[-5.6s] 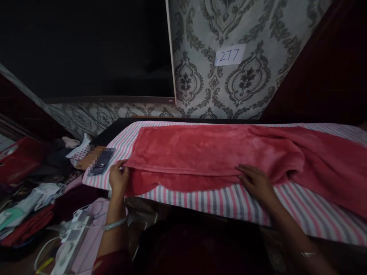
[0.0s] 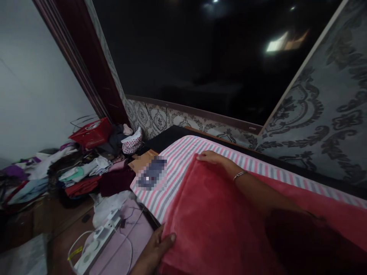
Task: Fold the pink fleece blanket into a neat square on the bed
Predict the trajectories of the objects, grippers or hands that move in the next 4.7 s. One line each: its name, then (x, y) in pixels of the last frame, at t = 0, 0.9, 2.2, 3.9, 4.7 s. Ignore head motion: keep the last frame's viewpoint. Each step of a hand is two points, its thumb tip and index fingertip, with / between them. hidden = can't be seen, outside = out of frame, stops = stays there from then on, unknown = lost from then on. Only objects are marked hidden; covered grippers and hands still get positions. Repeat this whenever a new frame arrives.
pink fleece blanket: (241, 225) (216, 188) (328, 246) outside outside
left hand: (175, 233)/(178, 224) (164, 179)/(162, 175) (167, 177)/(165, 172) outside outside
right hand: (196, 158)/(201, 161) (199, 136)/(199, 136) (328, 185)/(335, 191) unknown

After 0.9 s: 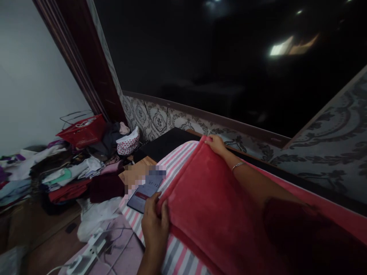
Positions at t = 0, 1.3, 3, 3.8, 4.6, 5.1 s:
pink fleece blanket: (229, 214) outside outside outside outside outside
left hand: (163, 201)/(160, 194) (167, 199)/(165, 191) outside outside outside outside
right hand: (205, 142)/(205, 142) outside unknown

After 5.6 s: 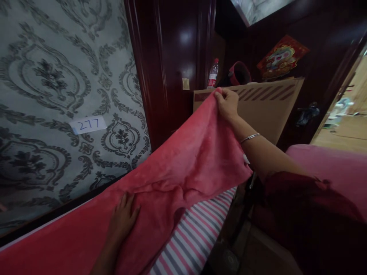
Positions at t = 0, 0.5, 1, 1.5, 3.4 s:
pink fleece blanket: (152, 202) (158, 194) (151, 209) (156, 196) (160, 195)
left hand: (136, 203)/(132, 195) (132, 214)/(130, 201) unknown
right hand: (214, 91)/(214, 96) (197, 127)/(197, 128) (190, 142)/(190, 142) (204, 153)/(205, 154) (209, 151)/(210, 152)

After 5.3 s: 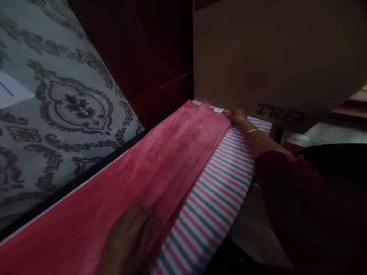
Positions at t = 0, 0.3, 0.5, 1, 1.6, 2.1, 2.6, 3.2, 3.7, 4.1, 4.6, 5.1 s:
pink fleece blanket: (132, 187) (110, 218) (109, 221) (123, 227) (150, 194) (176, 177) (183, 168) (189, 160) (196, 160) (191, 166) (171, 185) (162, 191)
left hand: (147, 226)/(151, 216) (175, 225)/(180, 217) (168, 219)/(176, 213) (184, 238)/(194, 229) (195, 235)/(198, 232) (175, 129)/(176, 131) (187, 117)/(186, 118) (190, 108)/(188, 103) (193, 104)/(192, 103) (192, 105)/(190, 106) (168, 131)/(164, 136) (154, 135)/(152, 137)
right hand: (226, 116)/(229, 116) (228, 116)/(231, 116) (227, 116)/(231, 116) (250, 118)/(248, 118) (250, 119)/(249, 118) (217, 139)/(222, 129) (216, 141)/(220, 131) (215, 140)/(220, 130) (233, 127)/(236, 119) (234, 128)/(237, 120) stops

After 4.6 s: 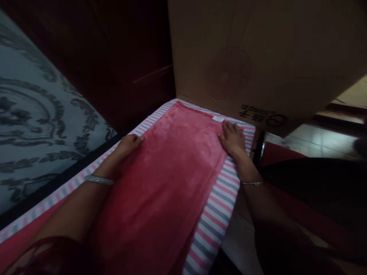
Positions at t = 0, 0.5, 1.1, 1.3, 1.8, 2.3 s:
pink fleece blanket: (146, 206) (136, 214) (93, 259) outside outside outside
left hand: (144, 138)/(140, 144) (125, 144)/(124, 145) (85, 186)/(84, 192) (74, 193)/(74, 199) (45, 206)/(51, 216) (28, 229)/(31, 232)
right hand: (218, 133)/(221, 124) (218, 133)/(221, 125) (217, 139)/(222, 130) (189, 173)/(189, 156) (186, 182)/(185, 165) (189, 183)/(187, 165)

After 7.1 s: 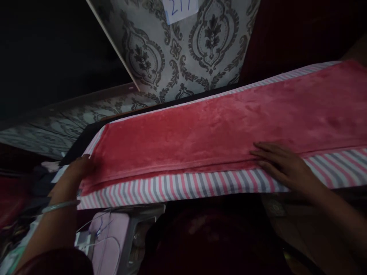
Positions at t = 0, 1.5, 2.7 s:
pink fleece blanket: (221, 134) (206, 133) (212, 131)
left hand: (99, 159)/(92, 157) (199, 153)/(203, 143) (218, 91)/(213, 97)
right hand: (257, 161)/(247, 152) (239, 143)/(236, 131) (233, 145)/(230, 128)

